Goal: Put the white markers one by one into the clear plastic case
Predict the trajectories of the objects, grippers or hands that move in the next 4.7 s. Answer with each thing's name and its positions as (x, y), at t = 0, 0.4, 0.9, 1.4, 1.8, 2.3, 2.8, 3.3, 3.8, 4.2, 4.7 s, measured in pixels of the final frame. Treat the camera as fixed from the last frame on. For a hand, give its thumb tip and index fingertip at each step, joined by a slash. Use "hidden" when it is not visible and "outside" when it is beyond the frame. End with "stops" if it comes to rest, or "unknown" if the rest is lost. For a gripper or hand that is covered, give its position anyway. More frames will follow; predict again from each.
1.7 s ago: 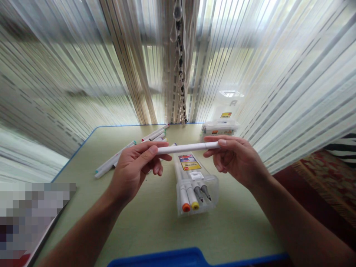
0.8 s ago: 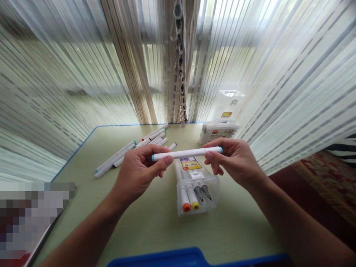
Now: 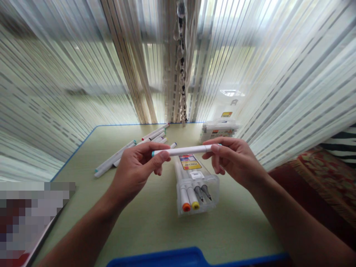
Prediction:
left hand: (170, 154)/(170, 150) (164, 150)/(169, 148) (162, 149)/(169, 147) (166, 150)/(170, 147) (175, 159)/(173, 154) (175, 161)/(174, 155) (167, 152)/(171, 150) (162, 149)/(170, 146) (161, 148)/(169, 146) (167, 150)/(170, 149) (174, 157)/(171, 153)
right hand: (209, 147)/(203, 145) (214, 145)/(204, 143) (216, 144)/(203, 143) (210, 146)/(201, 144) (205, 153)/(200, 150) (204, 153)/(201, 151) (209, 148)/(203, 147) (215, 149)/(204, 145) (216, 147)/(202, 144) (211, 147)/(200, 145) (204, 154)/(199, 150)

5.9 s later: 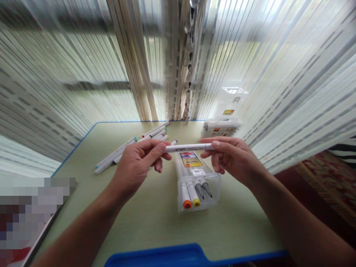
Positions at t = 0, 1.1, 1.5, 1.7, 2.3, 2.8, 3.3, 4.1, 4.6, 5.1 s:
left hand: (168, 146)/(172, 147) (164, 143)/(171, 146) (174, 153)/(174, 150) (176, 154)/(174, 151) (172, 151)/(173, 149) stops
right hand: (211, 144)/(200, 142) (215, 140)/(202, 141) (207, 147)/(200, 144) (205, 151)/(200, 147) (207, 147)/(201, 146) stops

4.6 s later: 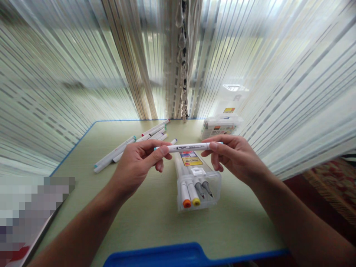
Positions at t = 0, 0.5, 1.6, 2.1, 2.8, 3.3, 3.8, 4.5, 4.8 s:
white marker with turquoise ends: (189, 147) (189, 147) (189, 147) (189, 147) (191, 147) (195, 157) (189, 172) (220, 214) (249, 210)
left hand: (169, 150)/(173, 148) (169, 149)/(172, 148) (169, 149)/(172, 147) (169, 149)/(172, 148) (163, 147)/(171, 143) (154, 144)/(169, 144) (156, 148)/(171, 149) (153, 145)/(169, 145) (158, 149)/(169, 147)
right hand: (209, 145)/(202, 143) (208, 145)/(202, 144) (208, 145)/(201, 145) (208, 145)/(201, 145) (221, 144)/(210, 138) (228, 172)/(222, 158) (241, 201)/(235, 201) unknown

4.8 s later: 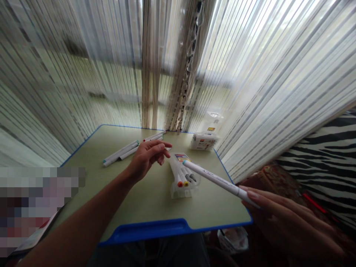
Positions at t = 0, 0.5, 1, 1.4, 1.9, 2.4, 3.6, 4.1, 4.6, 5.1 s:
white marker with turquoise ends: (214, 179) (187, 157) (182, 151) (181, 149) (165, 136) (160, 147) (194, 157) (173, 150) (192, 152) (220, 168)
left hand: (166, 147)/(172, 147) (175, 152)/(176, 150) (178, 160)/(177, 150) (173, 154)/(174, 146) (154, 140)/(154, 137) (151, 144)/(152, 140) (185, 169)/(183, 158) (169, 155)/(169, 149) (172, 157)/(170, 152) (171, 152)/(174, 151)
right hand: (251, 204)/(250, 194) (212, 170)/(210, 162) (195, 147)/(191, 145) (193, 145)/(192, 145) (175, 140)/(177, 136) (168, 151)/(169, 151) (211, 154)/(209, 150) (175, 154)/(176, 152) (208, 153)/(208, 150) (242, 168)/(240, 168)

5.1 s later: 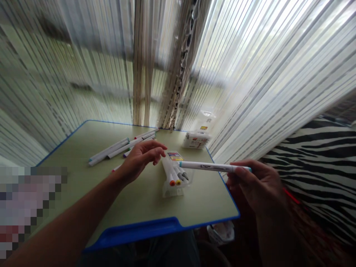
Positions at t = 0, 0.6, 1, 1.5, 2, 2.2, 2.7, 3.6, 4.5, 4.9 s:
white marker with turquoise ends: (211, 167) (192, 169) (192, 177) (200, 192) (191, 184) (181, 180) (173, 175) stops
white marker with dark blue ends: hidden (161, 147) (161, 147) (161, 147) (161, 147) (161, 147) (161, 147) (161, 147) (155, 153) (157, 154)
left hand: (163, 150)/(166, 150) (171, 165)/(171, 159) (172, 166)/(172, 162) (159, 147)/(166, 153) (167, 156)/(170, 157) (168, 156)/(171, 157) (168, 157)/(171, 158) (166, 154)/(169, 156) (151, 159)/(150, 158) (153, 160)/(151, 160)
right hand: (232, 167)/(231, 166) (212, 179)/(215, 169) (214, 200)/(217, 188) (220, 217)/(221, 201) (205, 201)/(201, 197) (187, 192)/(182, 189) (173, 185)/(172, 182) (173, 182)/(176, 178) (181, 139)/(181, 148) (178, 144)/(178, 151)

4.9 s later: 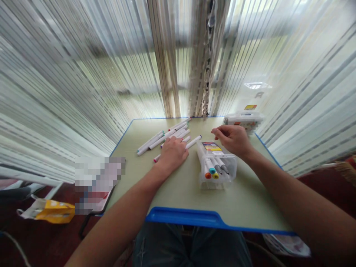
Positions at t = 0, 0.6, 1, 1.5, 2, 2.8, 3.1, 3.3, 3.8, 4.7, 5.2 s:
white marker with dark blue ends: (191, 143) (199, 132) (200, 130) (197, 130) (198, 127) (199, 130) (200, 130) (200, 129) (200, 130) stops
left hand: (188, 149)/(185, 150) (191, 137)/(192, 134) (190, 132)/(190, 131) (180, 128)/(186, 128) (183, 128)/(185, 129) (185, 129)/(187, 129) (186, 130)/(188, 130) (186, 131)/(189, 130) (191, 133)/(190, 131) (191, 134)/(189, 134) (188, 131)/(189, 132)
right hand: (213, 130)/(215, 139) (216, 123)/(211, 123) (215, 125)/(213, 127) (215, 125)/(212, 128) (216, 125)/(212, 126) (215, 125)/(212, 129) (213, 128)/(211, 127) (212, 130)/(211, 125) (213, 128)/(211, 128) (211, 131)/(212, 132) (213, 127)/(213, 132)

